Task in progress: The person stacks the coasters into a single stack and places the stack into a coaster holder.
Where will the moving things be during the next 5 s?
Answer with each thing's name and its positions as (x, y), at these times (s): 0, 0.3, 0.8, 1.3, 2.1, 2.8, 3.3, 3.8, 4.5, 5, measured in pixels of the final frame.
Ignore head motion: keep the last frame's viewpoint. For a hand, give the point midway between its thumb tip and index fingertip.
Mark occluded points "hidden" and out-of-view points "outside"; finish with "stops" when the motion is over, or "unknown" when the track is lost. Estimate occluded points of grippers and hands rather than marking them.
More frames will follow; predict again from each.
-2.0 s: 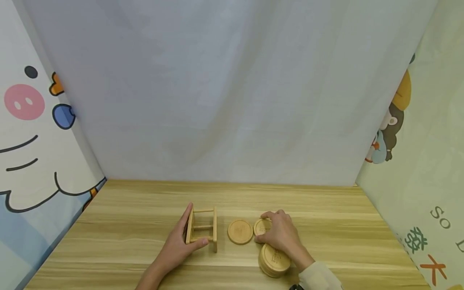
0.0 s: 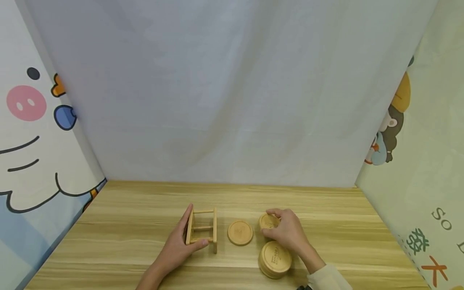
round wooden coaster: (270, 224) (270, 223) (271, 225) (273, 228) (277, 234) (277, 239) (277, 244) (277, 248) (276, 252) (275, 254)
right hand: (260, 218) (260, 217) (260, 218) (261, 222) (265, 228) (265, 234) (265, 238) (266, 242) (264, 246) (264, 249)

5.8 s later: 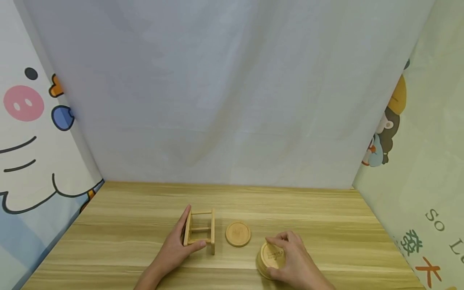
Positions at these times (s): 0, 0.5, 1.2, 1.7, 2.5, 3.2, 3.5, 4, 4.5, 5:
right hand: (261, 249) (259, 249) (258, 246) (254, 243) (247, 236) (241, 231) (239, 229) (237, 227) (235, 224) (234, 222)

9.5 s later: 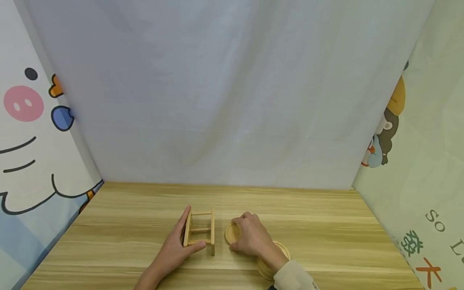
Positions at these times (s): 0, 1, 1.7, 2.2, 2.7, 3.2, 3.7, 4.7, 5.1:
round wooden coaster: (237, 234) (236, 228) (236, 230) (239, 232) (242, 235) (243, 236) (247, 237) (257, 240) (263, 243)
right hand: (229, 229) (229, 223) (228, 224) (231, 226) (233, 227) (235, 230) (238, 230) (247, 233) (253, 236)

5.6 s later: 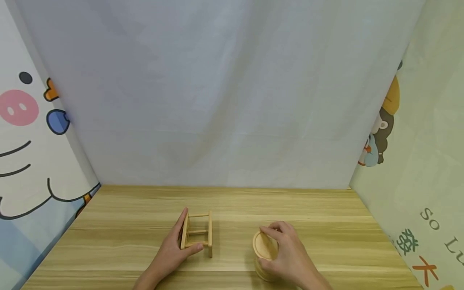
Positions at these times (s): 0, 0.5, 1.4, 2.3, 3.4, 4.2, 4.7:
round wooden coaster: (266, 246) (271, 248) (273, 254) stops
right hand: (256, 238) (261, 240) (263, 246) (262, 248) (266, 251) (268, 257) (268, 257)

